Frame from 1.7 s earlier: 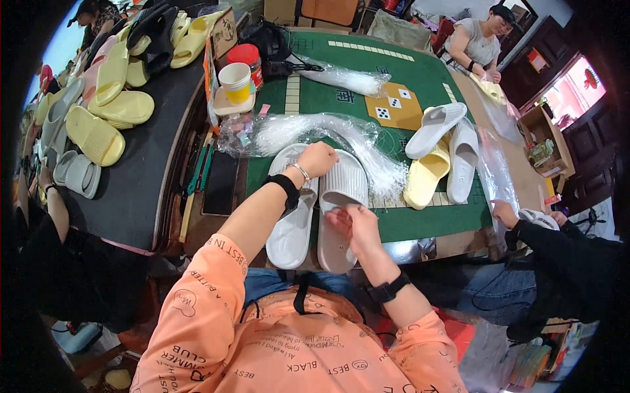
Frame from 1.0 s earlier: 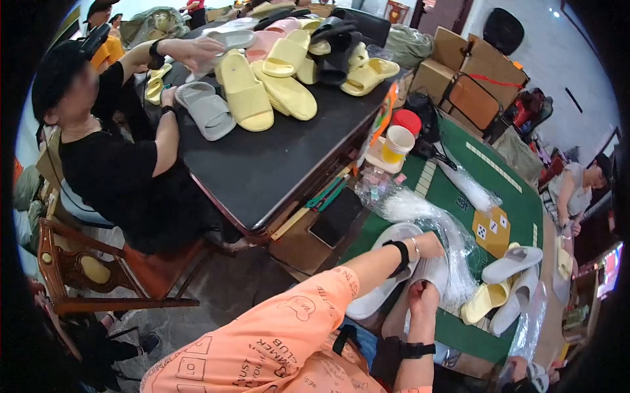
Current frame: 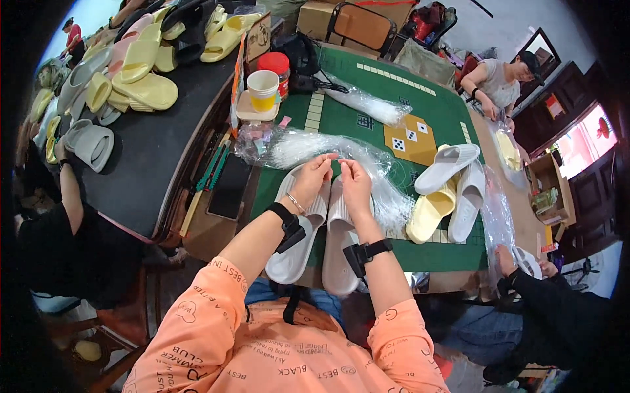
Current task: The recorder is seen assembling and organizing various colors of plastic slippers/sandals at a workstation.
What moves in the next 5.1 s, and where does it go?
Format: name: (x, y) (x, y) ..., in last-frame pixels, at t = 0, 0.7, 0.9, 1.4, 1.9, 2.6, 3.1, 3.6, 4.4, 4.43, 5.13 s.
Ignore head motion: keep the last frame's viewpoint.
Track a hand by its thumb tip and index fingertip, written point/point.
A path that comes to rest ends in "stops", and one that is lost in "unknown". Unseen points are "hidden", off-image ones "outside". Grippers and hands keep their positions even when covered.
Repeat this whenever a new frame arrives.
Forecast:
light gray slipper: (295, 231) (295, 231) (295, 231) (295, 231) (295, 231) (295, 231) (295, 231) (295, 231) (317, 219) (326, 216) (439, 147)
light gray slipper: (342, 236) (342, 236) (342, 236) (342, 236) (342, 236) (342, 236) (342, 236) (342, 236) (374, 212) (382, 207) (469, 153)
pale yellow slipper: (136, 103) (136, 103) (136, 103) (136, 103) (136, 103) (136, 103) (136, 103) (136, 103) (136, 103) (136, 103) (136, 88)
pale yellow slipper: (148, 89) (148, 89) (148, 89) (148, 89) (148, 89) (148, 89) (148, 89) (148, 89) (148, 89) (148, 89) (148, 76)
left hand: (330, 160)/(338, 160) (340, 171)/(346, 163) (339, 172)/(346, 163) (335, 167)/(340, 165) (328, 160)/(334, 160) (333, 163)/(335, 164) (335, 165)/(338, 165) (332, 160)/(335, 161) (180, 91)/(185, 90) (161, 89)/(165, 90) (141, 77)/(146, 76)
right hand: (343, 165)/(340, 164) (345, 167)/(342, 168) (344, 167)/(341, 171) (345, 167)/(342, 171) (343, 170)/(340, 173) (343, 169)/(340, 172) (344, 170)/(339, 173) (350, 169)/(354, 165) (337, 246)/(357, 218) (341, 244)/(361, 215) (447, 160)/(461, 146)

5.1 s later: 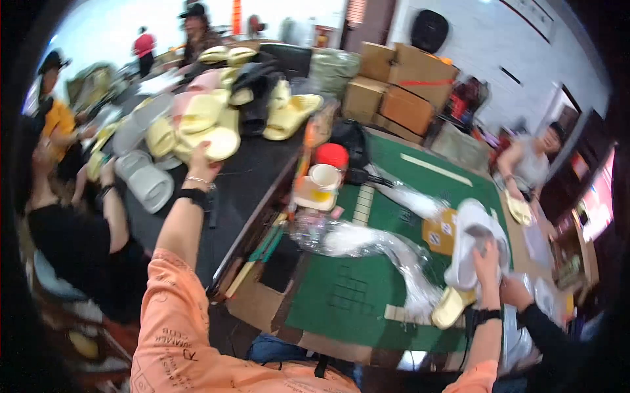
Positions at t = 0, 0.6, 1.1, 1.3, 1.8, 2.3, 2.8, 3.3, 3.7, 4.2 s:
light gray slipper: (469, 241) (473, 246) (525, 305) (525, 305) (525, 305) (525, 305) (525, 305) (525, 305) (525, 305) hidden
light gray slipper: (494, 246) (509, 245) (541, 314) (541, 314) (541, 314) (541, 314) (541, 314) (541, 314) (541, 314) hidden
pale yellow slipper: (202, 150) (244, 164) (370, 344) (380, 350) (382, 322) (319, 320) (341, 311) stops
pale yellow slipper: (213, 140) (284, 195) (363, 293) (376, 297) (431, 299) (387, 314) (379, 317) stops
long bundle of white plastic ties in clear wrap: (379, 242) (379, 242) (379, 242) (379, 242) (379, 242) (379, 242) (379, 242) (379, 242) (387, 268) (376, 258)
left hand: (206, 140)/(210, 139) (283, 234)/(264, 198) (345, 293)/(370, 310) (355, 298)/(381, 312) (352, 332)/(363, 303) (347, 284)/(350, 279) (361, 267)/(367, 257) (385, 312)/(406, 298) (374, 292)/(379, 281) (405, 285)/(406, 274)
right hand: (475, 252)/(488, 237) (474, 250)/(482, 236) (399, 336)/(383, 315) (406, 319)/(383, 308) (434, 308)/(434, 295) (398, 305)/(407, 290) (427, 303)/(433, 303) (450, 308)/(448, 311) (440, 326)/(437, 326) (523, 351)/(520, 341)

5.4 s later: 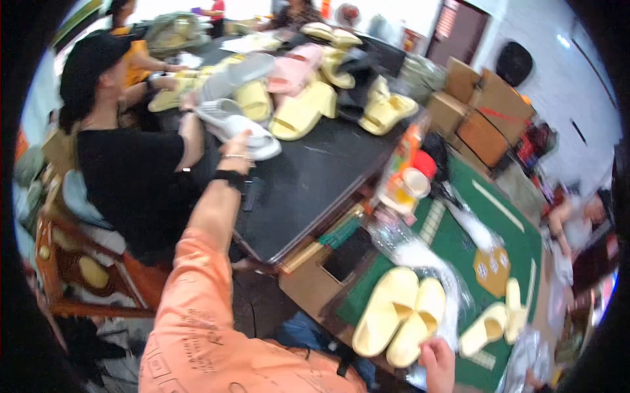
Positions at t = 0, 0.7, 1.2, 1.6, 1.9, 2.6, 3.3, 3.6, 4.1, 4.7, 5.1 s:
light gray ribbed slipper: (248, 138) (478, 277) (465, 278) stops
light gray ribbed slipper: (218, 114) (481, 229) (465, 226) stops
left hand: (216, 132)/(208, 138) (466, 264)/(464, 264) (412, 253)/(409, 251) (399, 272)/(392, 270) (397, 267)/(395, 269) (422, 277)/(417, 273) (422, 276)/(416, 277) (422, 264)/(424, 267) (412, 248)/(419, 252) (408, 254)/(411, 254) (409, 258)/(413, 258)
right hand: (424, 344)/(421, 341) (456, 350)/(458, 343) (394, 329)/(388, 328) (386, 279)/(385, 280) (389, 331)/(391, 320) (401, 334)/(396, 331) (411, 300)/(408, 301) (425, 276)/(427, 272) (413, 265)/(413, 264) (427, 264)/(429, 260) (420, 267)/(418, 268)

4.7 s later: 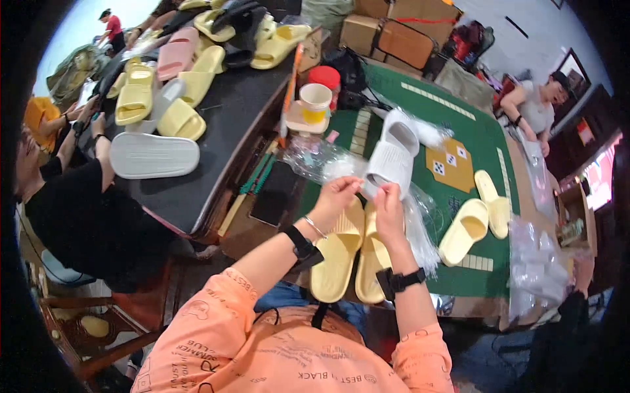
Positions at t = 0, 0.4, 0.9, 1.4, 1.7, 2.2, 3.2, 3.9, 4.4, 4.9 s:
pale yellow slipper: (336, 251) (336, 251) (336, 251) (336, 251) (336, 251) (343, 264) (480, 238) (464, 251) stops
pale yellow slipper: (373, 254) (373, 254) (373, 254) (373, 254) (373, 254) (390, 248) (509, 237) (492, 253) stops
light gray ribbed slipper: (390, 167) (390, 167) (390, 167) (390, 167) (390, 167) (401, 178) (394, 171) (399, 221) (297, 249) (336, 239)
light gray ribbed slipper: (401, 131) (401, 131) (401, 131) (401, 131) (401, 131) (416, 142) (411, 136) (461, 193) (398, 226) (377, 238)
left hand: (360, 185)/(364, 184) (360, 188)/(366, 188) (365, 192)/(369, 191) (367, 195)/(369, 195) (370, 197)/(373, 197) (388, 189)/(380, 168) (366, 172)/(374, 155) (369, 239)/(367, 220) (302, 188)/(313, 168) (363, 182)/(369, 169)
right hand: (384, 192)/(387, 187) (375, 196)/(375, 197) (372, 197)/(375, 199) (374, 198)/(374, 201) (378, 200)/(378, 202) (362, 254)/(372, 257) (478, 228)/(489, 219) (458, 206)/(450, 195) (421, 223)/(426, 206) (437, 257)/(440, 256)

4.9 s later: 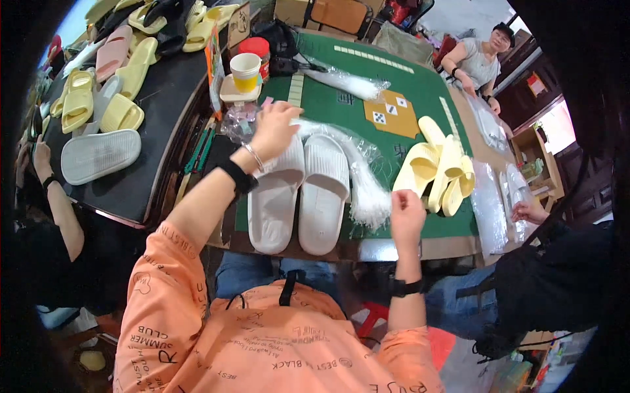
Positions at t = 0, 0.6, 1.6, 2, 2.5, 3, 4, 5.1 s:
left hand: (298, 135)/(301, 122) (352, 232)/(368, 220) (337, 232)/(352, 225) (279, 140)/(280, 143) (272, 116)/(274, 119) (192, 105)/(189, 95) unknown
right hand: (389, 197)/(392, 197) (380, 211)/(383, 211) (424, 296)/(414, 305) (276, 182)/(271, 175) (289, 199)/(288, 187) (348, 143)/(346, 130) unknown

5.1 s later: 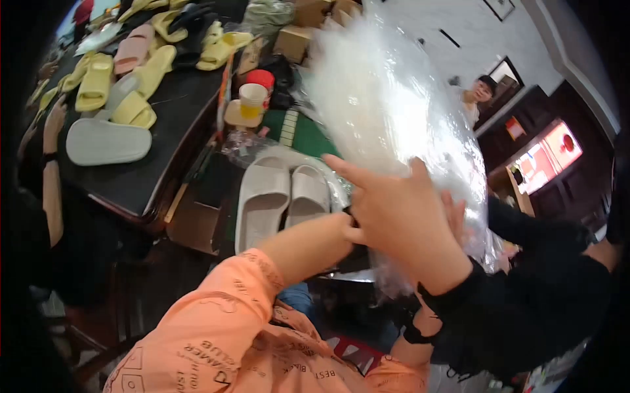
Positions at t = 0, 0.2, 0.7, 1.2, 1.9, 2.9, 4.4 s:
light gray ribbed slipper: (309, 196) (309, 196) (309, 196) (309, 196) (309, 196) (309, 196) (301, 212)
large clear bag of white plastic ties: (399, 133) (429, 138) (468, 146) hidden hidden hidden hidden
right hand: (355, 233)/(356, 181) (453, 245)/(439, 224) (408, 215)/(423, 202) (331, 232)/(335, 231) (321, 233)/(323, 239) (298, 215)/(295, 216) (291, 204)/(290, 204)

